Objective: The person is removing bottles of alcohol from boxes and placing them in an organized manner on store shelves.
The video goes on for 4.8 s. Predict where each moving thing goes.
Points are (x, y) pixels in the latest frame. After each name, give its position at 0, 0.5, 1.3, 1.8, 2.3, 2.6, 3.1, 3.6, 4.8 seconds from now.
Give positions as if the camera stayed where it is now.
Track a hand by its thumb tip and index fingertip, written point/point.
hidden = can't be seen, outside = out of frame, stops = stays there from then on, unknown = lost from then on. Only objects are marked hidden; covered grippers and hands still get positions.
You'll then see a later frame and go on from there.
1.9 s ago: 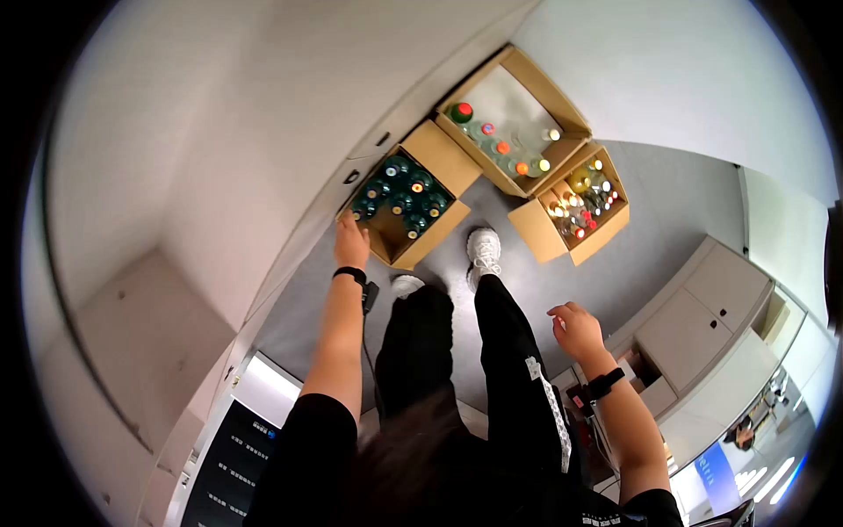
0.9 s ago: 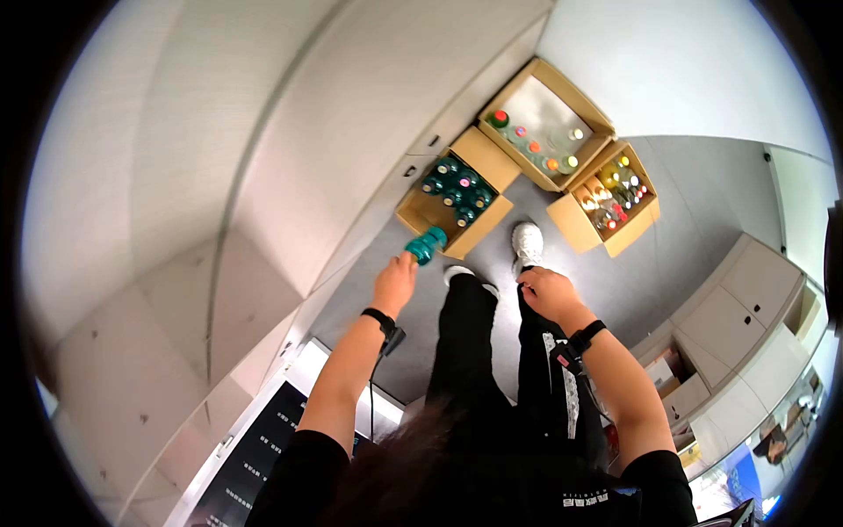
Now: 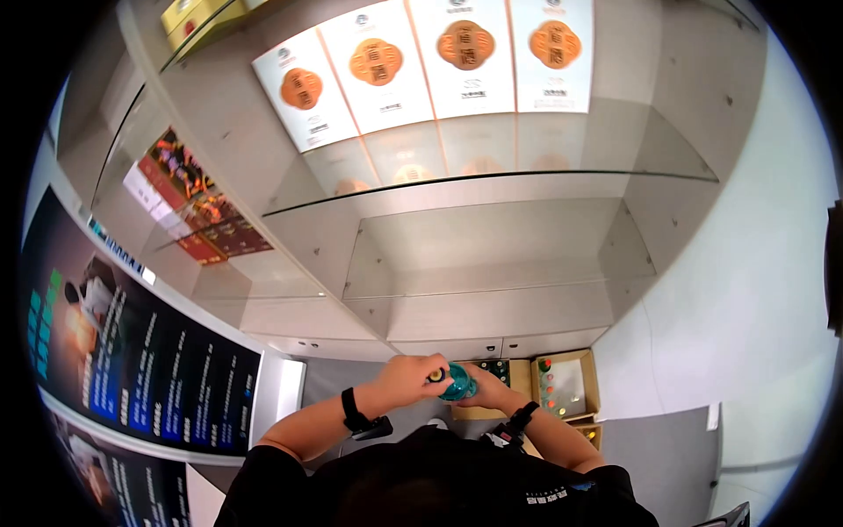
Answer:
teal liquor bottle with gold cap: (454, 382) (408, 315) (364, 257) (364, 252) (363, 252) (361, 244) (368, 221) (366, 210) (367, 206)
left hand: (449, 380)/(443, 368) (391, 311)/(383, 285) (356, 267)/(346, 236) (357, 255)/(343, 231) (356, 254)/(340, 231) (357, 255)/(335, 234) (352, 280)/(344, 258) (347, 289)/(344, 267) (346, 294)/(348, 272)
right hand: (454, 403)/(451, 366) (410, 343)/(413, 306) (363, 282)/(363, 258) (363, 276)/(361, 253) (363, 274)/(363, 253) (361, 268)/(360, 245) (360, 241)/(366, 217) (360, 227)/(363, 207) (357, 220)/(371, 199)

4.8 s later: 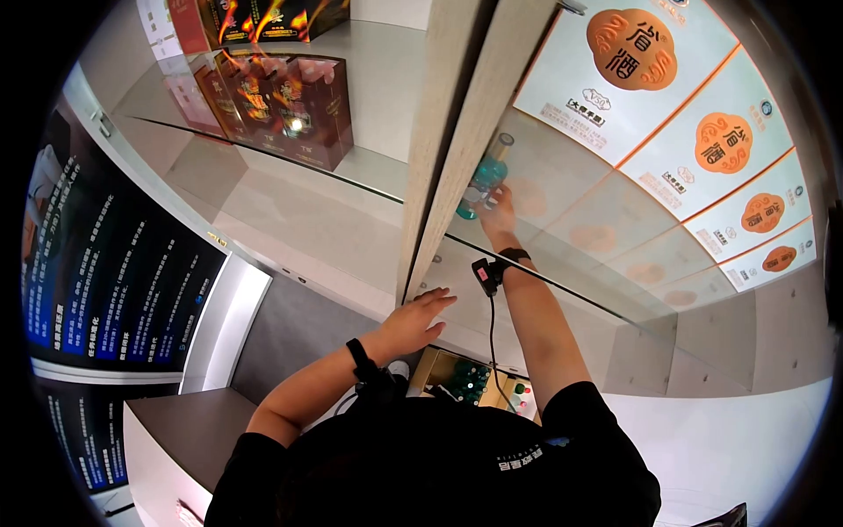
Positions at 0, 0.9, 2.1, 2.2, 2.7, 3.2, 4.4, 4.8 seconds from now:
teal liquor bottle with gold cap: (483, 182) (483, 237) stops
teal liquor bottle with gold cap: hidden hidden (462, 395) (460, 397) (459, 391) (478, 391) (537, 363) (540, 333)
left hand: (440, 324)/(453, 295) (492, 391)/(493, 387) (457, 399)/(460, 395) (457, 399)/(459, 395) (459, 392)/(462, 385) (486, 400)/(492, 389) (488, 348)/(497, 339) (492, 347)/(493, 338)
right hand: (470, 199)/(498, 180) (573, 379)/(573, 373) (495, 385)/(495, 381) (493, 383)/(493, 379) (474, 392)/(474, 379) (466, 398)/(475, 369) (518, 380)/(534, 351) (526, 350)/(542, 320)

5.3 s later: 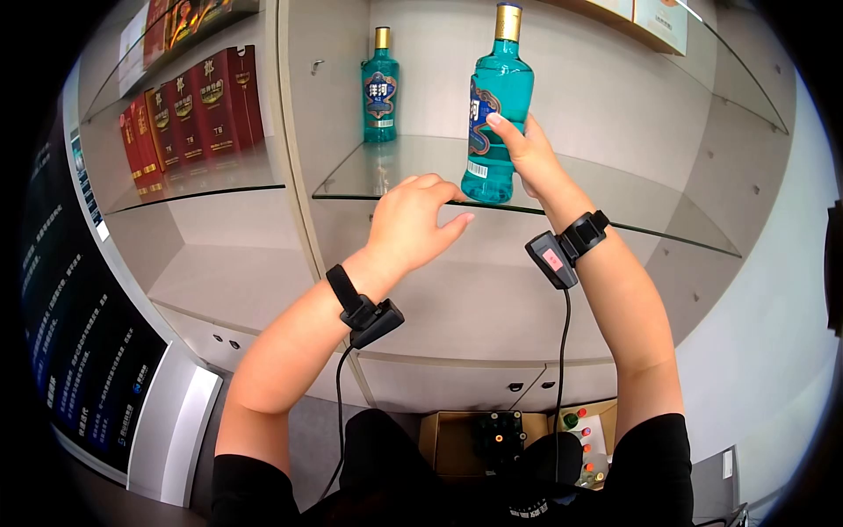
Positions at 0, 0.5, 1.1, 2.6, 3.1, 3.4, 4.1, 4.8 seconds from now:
teal liquor bottle with gold cap: (498, 112) (482, 109) (474, 106) (439, 98) (430, 95) (428, 94) (430, 95) (438, 104)
left hand: (464, 215)/(457, 200) (454, 201)/(449, 194) (450, 187)/(442, 188) (440, 106)/(414, 60) (430, 102)/(406, 63) (426, 100)/(406, 52) (424, 101)/(432, 56) (452, 106)/(438, 67)
right hand: (487, 110)/(488, 101) (485, 113)/(500, 103) (457, 126)/(488, 104) (552, 165)/(556, 157) stops

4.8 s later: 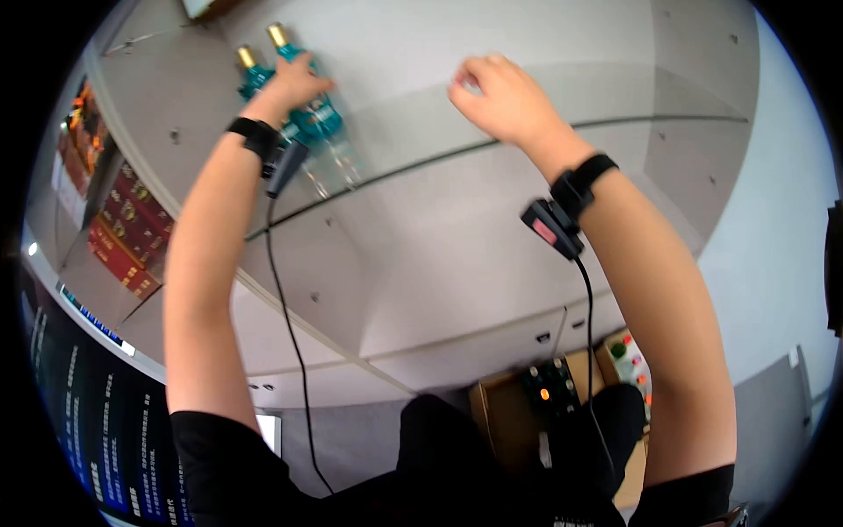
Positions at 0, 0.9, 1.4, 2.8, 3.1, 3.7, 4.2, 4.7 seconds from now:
teal liquor bottle with gold cap: (307, 92) hidden hidden (283, 94) stops
teal liquor bottle with gold cap: hidden (525, 386) (537, 394) (498, 362) (464, 285) (298, 87) (321, 86) (325, 84)
left hand: (335, 82)/(308, 52) (412, 275)/(424, 254) (487, 385)/(492, 379) (503, 410)/(506, 358) (475, 379)/(465, 310) (348, 132)/(333, 88) (352, 113)/(344, 99) (362, 118)/(330, 82)
right hand: (455, 86)/(463, 77) (526, 353)/(524, 350) (541, 396)/(538, 392) (498, 384)/(487, 307) (472, 386)/(457, 238) (337, 117)/(349, 64) (343, 97)/(360, 74) (359, 113)/(363, 83)

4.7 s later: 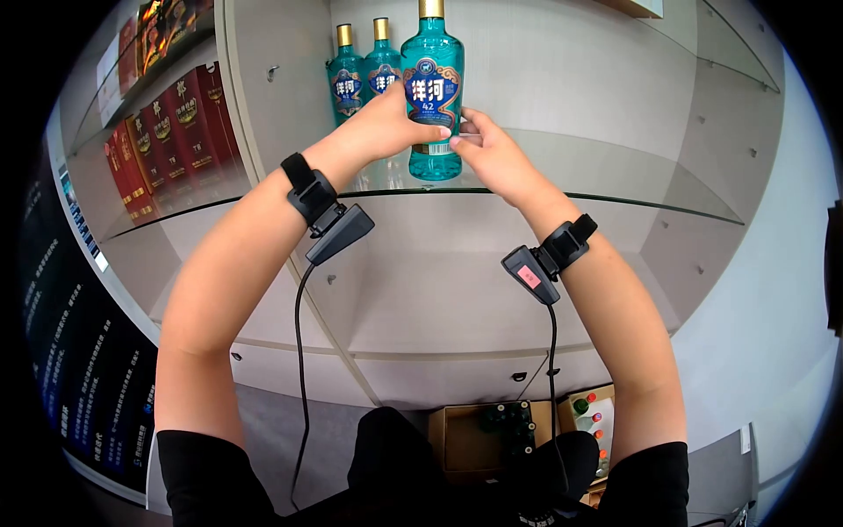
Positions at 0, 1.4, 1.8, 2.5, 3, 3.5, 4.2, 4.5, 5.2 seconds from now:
teal liquor bottle with gold cap: (432, 95) (418, 85) (422, 84) (425, 84) (425, 84) (421, 93) stops
left hand: (453, 137)/(426, 93) (405, 76)/(434, 57) (407, 80)/(438, 57) (410, 90)/(434, 68) (413, 95)/(436, 68) (470, 95)/(474, 78) (461, 380)/(470, 377) (453, 400)/(458, 398) (449, 428)/(453, 426)
right hand: (448, 131)/(452, 106) (550, 158)/(548, 153) (550, 157)/(547, 153) (548, 158)/(546, 155) (547, 158)/(547, 157) (546, 158)/(545, 155) (527, 342)/(519, 340) (503, 403)/(499, 396) (496, 423)/(498, 415)

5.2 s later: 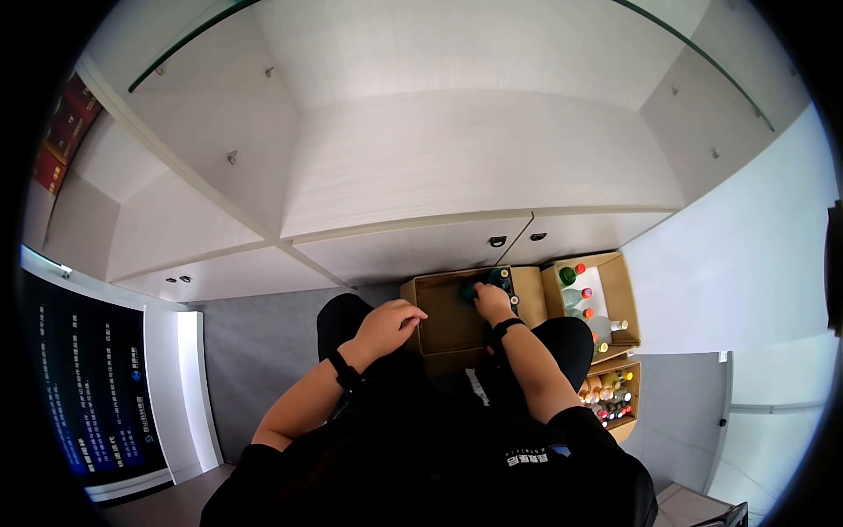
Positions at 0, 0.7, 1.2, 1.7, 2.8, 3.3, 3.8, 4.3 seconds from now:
teal liquor bottle with gold cap: (473, 290) (483, 299) (488, 290) (468, 272) hidden hidden hidden hidden
left hand: (417, 317)/(422, 314) (459, 320)/(463, 271) (488, 325)/(473, 258) (455, 334)/(475, 236) outside stops
right hand: (475, 297)/(477, 286) (506, 295)/(508, 279) (489, 275)/(516, 250) (461, 340)/(452, 265) unknown

